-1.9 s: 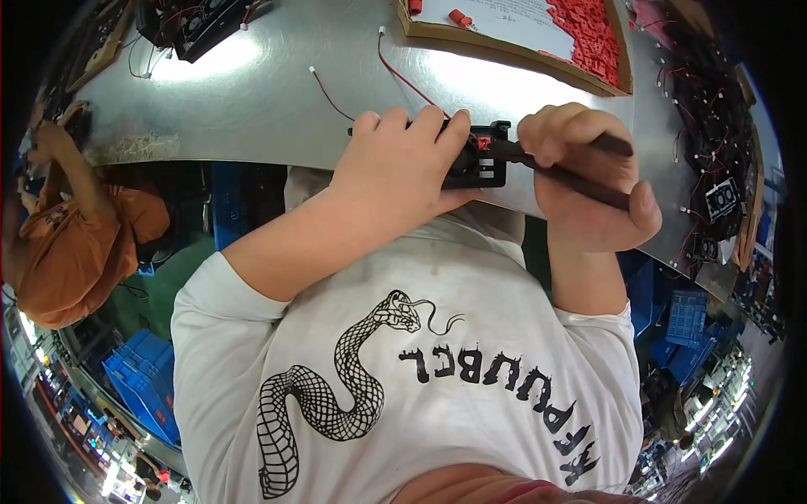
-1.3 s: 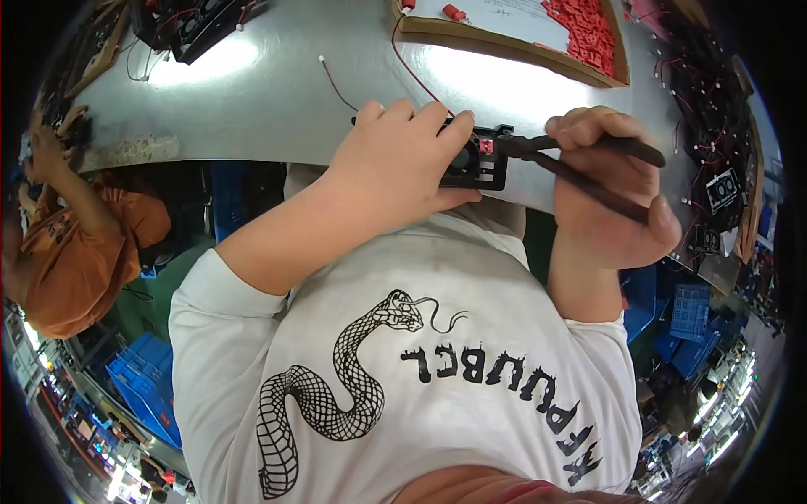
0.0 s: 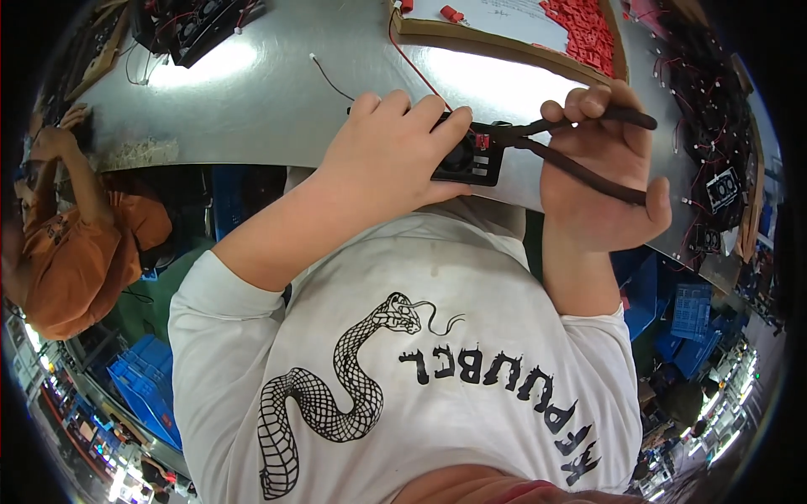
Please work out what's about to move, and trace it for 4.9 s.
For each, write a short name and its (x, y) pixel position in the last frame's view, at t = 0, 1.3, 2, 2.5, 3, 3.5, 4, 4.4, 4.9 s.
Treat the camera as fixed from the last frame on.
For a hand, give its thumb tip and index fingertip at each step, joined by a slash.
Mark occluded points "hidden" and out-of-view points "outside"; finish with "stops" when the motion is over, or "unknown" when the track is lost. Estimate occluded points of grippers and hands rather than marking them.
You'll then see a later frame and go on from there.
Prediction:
dark cutting pliers: (557, 144) (559, 162) (559, 149) (533, 137) stops
black fan assembly with red wires: (429, 146) (432, 143) (419, 141) (219, 31) stops
black fan assembly with red wires: hidden hidden hidden hidden (701, 128) (543, 108) (396, 116) (404, 138) (426, 151)
small red connector: hidden hidden hidden hidden hidden hidden hidden (493, 81) (481, 137)
left hand: (457, 185)/(460, 117) (457, 187)/(459, 113) (444, 174)/(445, 105) (294, 39)/outside (352, 81)/(351, 21) (545, 188)/(609, 174) (388, 151)/(387, 50) (403, 176)/(432, 84) (413, 172)/(441, 104)
right hand: (680, 205)/(612, 74) (662, 254)/(611, 125) (674, 207)/(639, 124) (622, 101)/(642, 80) (702, 128)/(710, 125) (541, 132)/(586, 132) (465, 11)/(450, 2) (486, 87)/(486, 63) (487, 154)/(480, 128)

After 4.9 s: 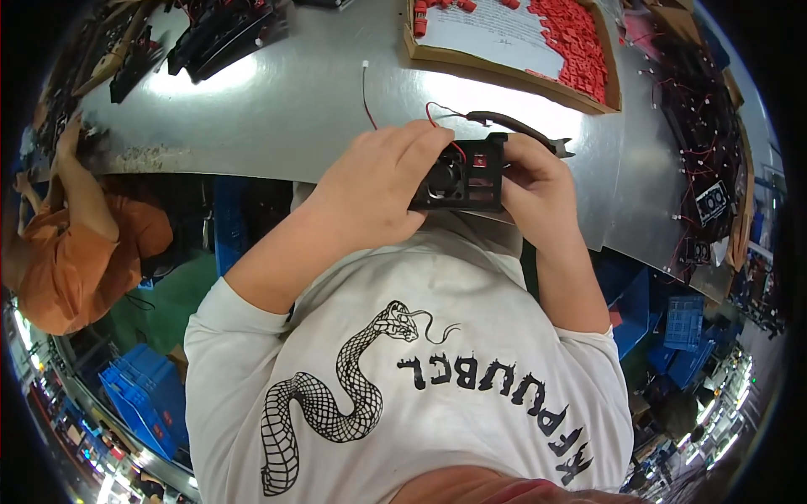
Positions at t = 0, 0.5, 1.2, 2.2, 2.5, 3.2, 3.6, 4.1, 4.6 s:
dark cutting pliers: (530, 132) (530, 132) (530, 132) (526, 147) (569, 231) (579, 167) (586, 177) (562, 180) (562, 180)
black fan assembly with red wires: (431, 174) (414, 165) (421, 166) (399, 157) (430, 170) (444, 172) stops
small red connector: (482, 161) (459, 154) (468, 158) hidden hidden hidden hidden hidden hidden
small red plastic cap: hidden hidden (566, 53) (446, 144) (476, 163) (489, 165) stops
left hand: (419, 193)/(449, 130) (434, 207)/(441, 134) (441, 205)/(449, 138) (422, 192)/(429, 126) (440, 200)/(459, 140) (453, 204)/(477, 149) (455, 205)/(478, 146) stops
right hand: (487, 177)/(482, 152) (488, 176)/(488, 153) (546, 62)/(548, 51) (501, 211)/(494, 135) (555, 290)/(547, 202) (666, 208)/(551, 166) (699, 240)/(610, 158) (674, 249)/(608, 131) (665, 250)/(603, 137)

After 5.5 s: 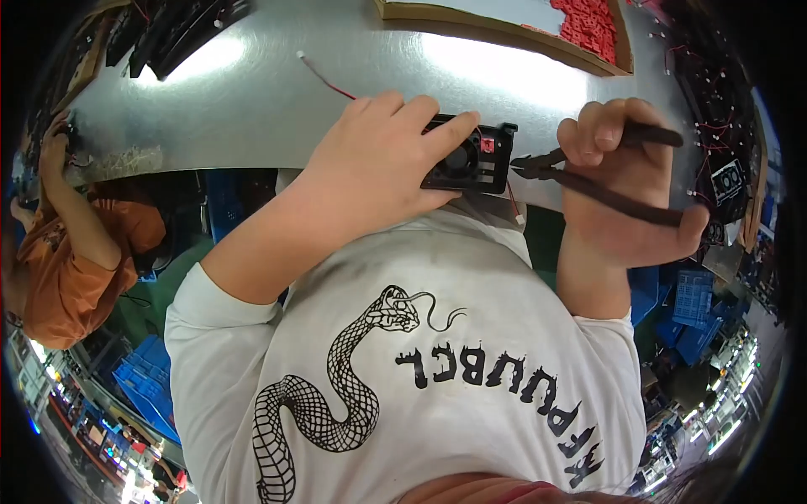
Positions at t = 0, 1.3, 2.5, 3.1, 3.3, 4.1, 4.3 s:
dark cutting pliers: (585, 169) (579, 170) (588, 188) (532, 168) (625, 167) (571, 187) (597, 243)
black fan assembly with red wires: (436, 152) (446, 158) (430, 150) (438, 170) (447, 167) (446, 165) (450, 172)
small red plastic cap: (487, 145) (497, 147) (480, 142) (495, 164) (499, 171) (500, 162) (496, 161)
left hand: (443, 190)/(473, 125) (452, 195)/(479, 124) (437, 185)/(463, 118) (445, 206)/(466, 162) (449, 202)/(488, 144) (446, 201)/(484, 138) (448, 204)/(494, 153)
right hand: (716, 248)/(639, 106) (688, 266)/(635, 118) (657, 267)/(533, 193) (633, 198)/(487, 233) (738, 268)/(632, 110) (647, 329)/(602, 148) (660, 282)/(557, 231)

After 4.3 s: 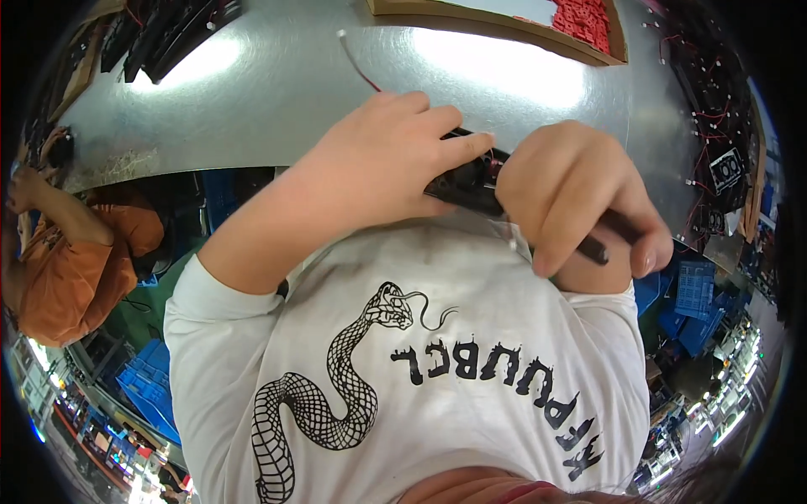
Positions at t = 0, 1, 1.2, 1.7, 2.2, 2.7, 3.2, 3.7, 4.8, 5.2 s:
dark cutting pliers: (593, 227) (548, 183) (556, 183) (553, 188) (558, 176) (591, 87) (608, 122) stops
black fan assembly with red wires: (444, 164) (426, 154) (424, 153) (425, 152) (429, 155) (176, 71) stops
black fan assembly with red wires: hidden hidden hidden hidden hidden hidden (674, 77) (501, 93) (383, 104) (351, 115)
small red connector: hidden hidden hidden hidden hidden hidden hidden hidden outside (485, 119)
left hand: (442, 196)/(486, 143) (430, 191)/(461, 126) (432, 187)/(458, 120) (434, 190)/(460, 122) (434, 191)/(467, 129) (201, 94)/(151, 42) (313, 130)/(307, 86) (546, 232)/(612, 156) (394, 135)/(378, 59) (374, 146)/(355, 89)
right hand: (659, 264)/(550, 215) (641, 293)/(599, 175) (626, 308)/(605, 177) (635, 308)/(608, 174) (662, 243)/(606, 150) (562, 116)/(601, 56) (678, 65)/(684, 70) (510, 149)/(536, 142) outside (483, 134)/(492, 120)

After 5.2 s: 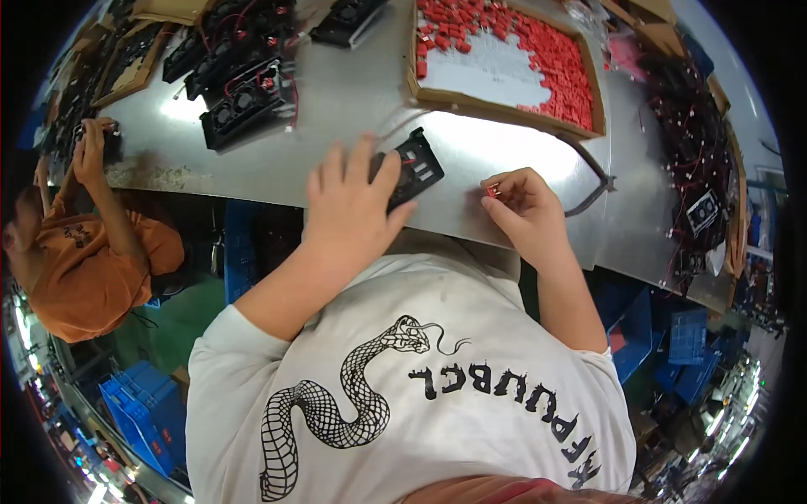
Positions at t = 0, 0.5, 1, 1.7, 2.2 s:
black fan assembly with red wires: (388, 179) (419, 205) (420, 208) (426, 207) (425, 199)
small red connector: (492, 190) (466, 196) (459, 200) (460, 199) (465, 190)
left hand: (403, 207)/(395, 158) (426, 246)/(432, 180) (420, 246)/(434, 187) (419, 241)/(438, 188) (424, 232)/(442, 180)
right hand: (489, 202)/(497, 191) (473, 215)/(493, 211) (479, 216)/(486, 203) (472, 209)/(471, 192) (516, 127)/(511, 109)

